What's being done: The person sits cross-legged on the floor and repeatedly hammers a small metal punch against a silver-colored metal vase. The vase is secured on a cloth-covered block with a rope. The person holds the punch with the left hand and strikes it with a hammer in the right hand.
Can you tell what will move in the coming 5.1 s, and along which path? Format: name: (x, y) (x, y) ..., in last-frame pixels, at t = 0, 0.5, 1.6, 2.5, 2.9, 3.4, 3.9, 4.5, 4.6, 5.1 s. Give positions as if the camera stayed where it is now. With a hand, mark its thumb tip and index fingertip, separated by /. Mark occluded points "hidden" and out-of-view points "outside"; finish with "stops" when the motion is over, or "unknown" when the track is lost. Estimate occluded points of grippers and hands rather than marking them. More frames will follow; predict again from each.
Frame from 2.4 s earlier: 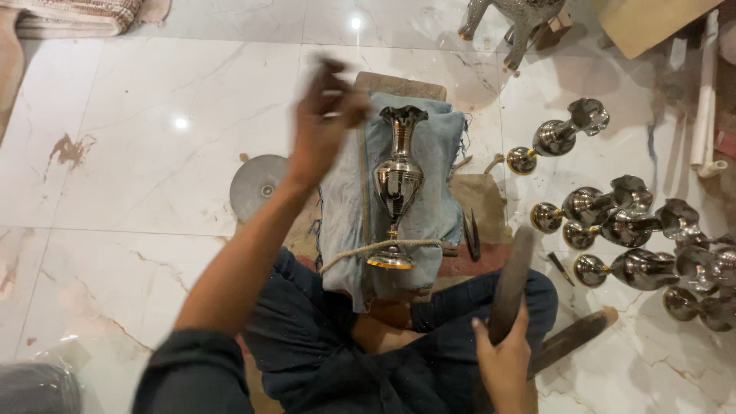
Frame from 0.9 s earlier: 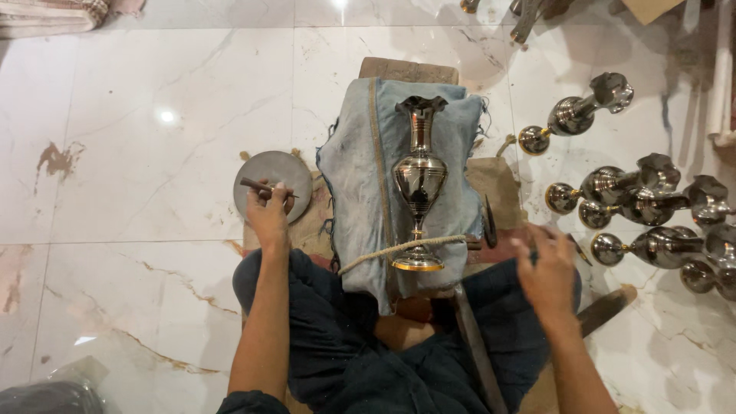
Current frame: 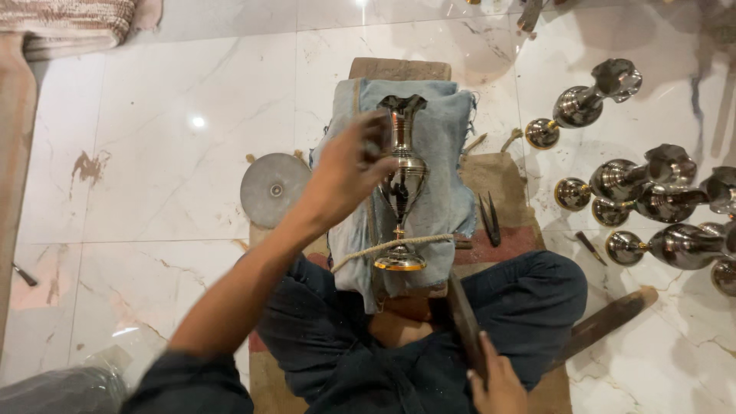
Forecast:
small metal punch: (377, 136) (459, 149) (465, 175) (426, 129) (420, 131) (461, 158) (458, 129) (466, 140) (458, 131) (399, 137)
long dark wooden hammer stick: (469, 334) (550, 225) (508, 234) (553, 161) (551, 133) (578, 211) (526, 221) (601, 178) (551, 171) (456, 97)
left hand: (393, 165)/(381, 121) (441, 169)/(472, 139) (441, 184)/(462, 179) (429, 152)/(434, 115) (428, 152)/(427, 119) (443, 175)/(475, 148) (451, 154)/(475, 115) (453, 163)/(466, 143) (449, 156)/(461, 134) (420, 147)/(407, 141)
right hand: (471, 370)/(485, 329) (508, 249)/(570, 214) (486, 269)/(527, 232) (561, 184)/(537, 116) (553, 165)/(560, 90) (535, 219)/(593, 188) (507, 248)/(547, 204) (564, 195)/(628, 155) (567, 195)/(574, 135) (501, 119)/(446, 38)

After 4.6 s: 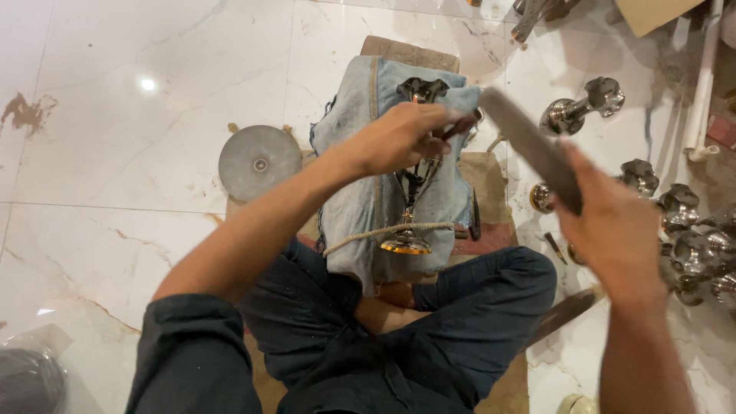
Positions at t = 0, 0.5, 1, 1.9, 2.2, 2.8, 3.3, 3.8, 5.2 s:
small metal punch: (458, 125) (399, 124) (419, 118) (473, 155) (474, 149) (384, 86) (458, 132) (470, 136) (401, 134)
long dark wooden hammer stick: (554, 170) (530, 74) (552, 113) (625, 210) (540, 226) (449, 193) (488, 209) (612, 176) (507, 117)
left hand: (446, 149)/(460, 129) (419, 137)/(407, 129) (430, 138)/(425, 120) (457, 174)/(485, 150) (461, 166)/(495, 145) (408, 97)/(396, 76) (442, 155)/(470, 121) (455, 154)/(483, 125) (424, 142)/(413, 130)
right hand: (548, 197)/(563, 142) (523, 115)/(494, 25) (549, 146)/(548, 60) (560, 223)/(611, 200) (525, 249)/(565, 219) (421, 219)/(441, 180) (484, 238)/(506, 192) (548, 199)/(599, 157) (549, 134)/(485, 68)

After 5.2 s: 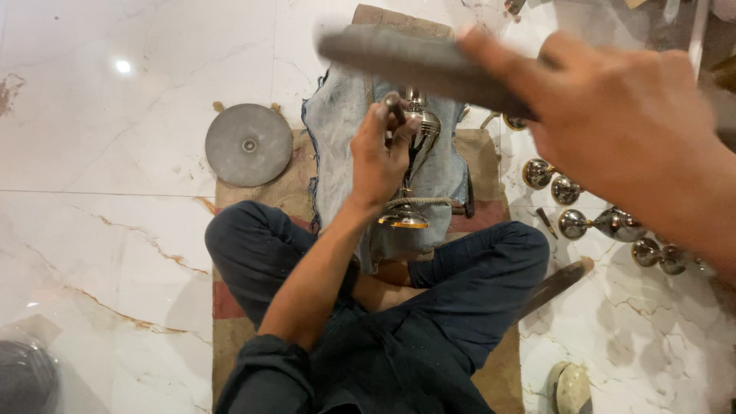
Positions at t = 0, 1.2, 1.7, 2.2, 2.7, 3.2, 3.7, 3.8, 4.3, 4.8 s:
small metal punch: (394, 110) (456, 99) (446, 100) (395, 128) (384, 146) (387, 139) (435, 112) (444, 118) (461, 128) (427, 101)
long dark wooden hammer stick: (506, 86) (589, 132) (601, 74) (477, 88) (549, 112) (527, 111) (549, 133) (598, 116) (531, 194) (607, 86)
left hand: (418, 118)/(407, 106) (449, 125)/(466, 84) (448, 123)/(452, 86) (417, 124)/(408, 117) (403, 132)/(388, 121) (403, 128)/(394, 117) (434, 132)/(443, 105) (438, 138)/(452, 108) (452, 140)/(489, 119) (437, 124)/(432, 76)
right hand: (547, 104)/(485, 33) (550, 170)/(595, 116) (585, 139)/(573, 59) (493, 96)/(414, 52) (492, 117)/(397, 85) (509, 120)/(434, 79) (562, 157)/(563, 79) (561, 164)/(596, 95) (521, 221)/(568, 189) (551, 132)/(596, 58)

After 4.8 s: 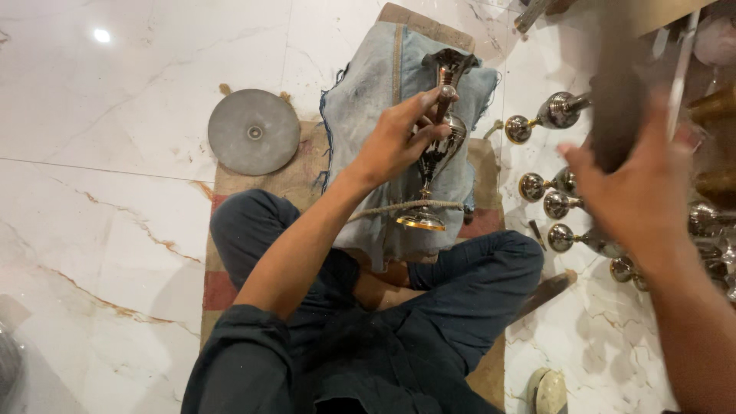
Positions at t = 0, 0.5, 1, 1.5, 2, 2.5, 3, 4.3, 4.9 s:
small metal punch: (440, 106) (424, 114) (431, 108) (439, 103) (451, 173) (444, 152) (393, 124) (440, 178) (360, 150)
long dark wooden hammer stick: (618, 109) (565, 113) (462, 143) (511, 172) (501, 271) (495, 246) (484, 178) (475, 273) (439, 225)
left hand: (448, 129)/(448, 82) (437, 133)/(428, 102) (406, 152)/(403, 137) (442, 131)/(454, 96) (426, 173)/(450, 170) (426, 160)/(448, 147) (416, 136)/(406, 111) (421, 180)/(451, 177) (382, 155)/(361, 135)
right hand: (559, 148)/(611, 82) (559, 114)/(530, 33) (480, 147)/(391, 108) (505, 204)/(532, 144) (472, 272)/(488, 257) (469, 260)/(494, 237) (485, 215)/(501, 156) (445, 275)/(473, 254) (405, 242)/(427, 220)

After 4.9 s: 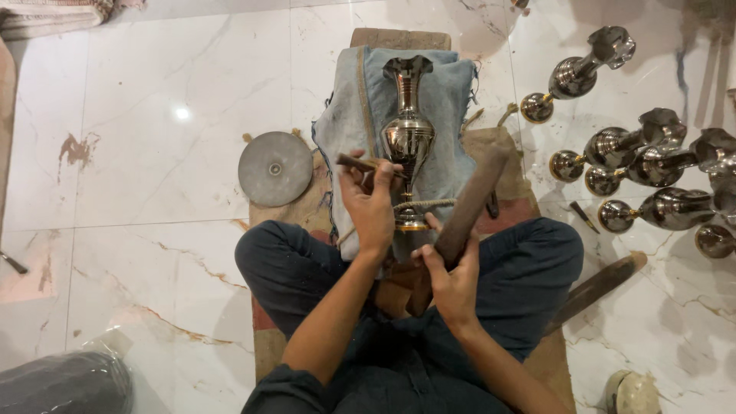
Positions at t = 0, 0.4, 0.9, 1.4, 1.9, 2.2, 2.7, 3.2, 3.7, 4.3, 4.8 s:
small metal punch: (367, 166) (396, 134) (454, 160) (443, 147) (386, 144) (381, 150) (389, 157) (439, 157) (451, 139) (431, 134) (386, 143)
long dark wooden hammer stick: (460, 224) (558, 207) (607, 227) (530, 192) (517, 160) (471, 140) (545, 160) (528, 209) (472, 203) (559, 156) (541, 157)
left hand: (386, 167)/(366, 152) (416, 154)/(406, 124) (434, 172)/(458, 152) (431, 159)/(454, 135) (410, 147)/(389, 129) (403, 152)/(387, 139) (406, 155)/(401, 139) (425, 167)/(450, 146) (432, 156)/(467, 129) (425, 154)/(446, 123) (408, 146)/(400, 129)
right hand: (427, 247)/(449, 221) (475, 230)/(537, 197) (537, 225)/(617, 206) (538, 210)/(576, 171) (557, 185)/(511, 136) (480, 164)/(427, 86) (551, 169)/(486, 122) (521, 225)/(565, 190) (475, 234)/(492, 181) (520, 188)/(549, 135) (534, 166)/(500, 101)

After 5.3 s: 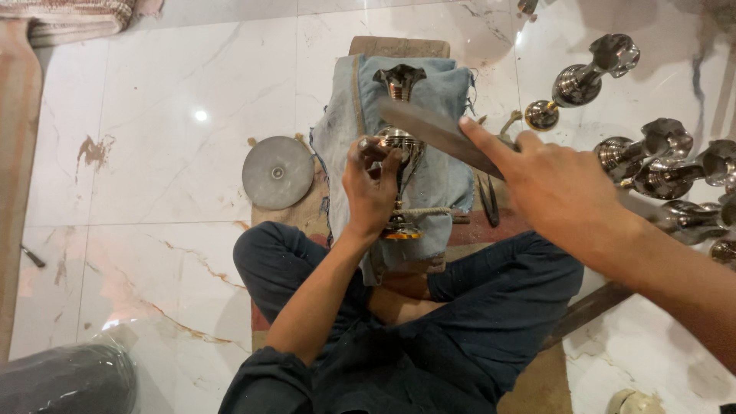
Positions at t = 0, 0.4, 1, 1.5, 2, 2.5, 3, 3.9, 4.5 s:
small metal punch: (375, 149) (374, 178) (413, 138) (439, 158) (341, 137) (375, 148) (464, 142) (398, 136) (379, 150)
long dark wooden hammer stick: (506, 163) (529, 168) (524, 161) (496, 209) (482, 222) (511, 200) (608, 188) (491, 111) (447, 115)
left hand: (398, 154)/(380, 139) (391, 163)/(380, 148) (414, 155)/(420, 133) (425, 170)/(438, 155) (365, 137)/(350, 124) (404, 153)/(388, 137) (443, 162)/(480, 130) (419, 145)/(407, 133) (406, 147)/(385, 141)
right hand: (530, 173)/(471, 130) (500, 167)/(423, 134) (526, 186)/(517, 126) (493, 232)/(537, 197) (440, 245)/(465, 214) (468, 232)/(497, 202) (545, 207)/(608, 173) (562, 155)/(473, 99) (464, 138)/(401, 70)

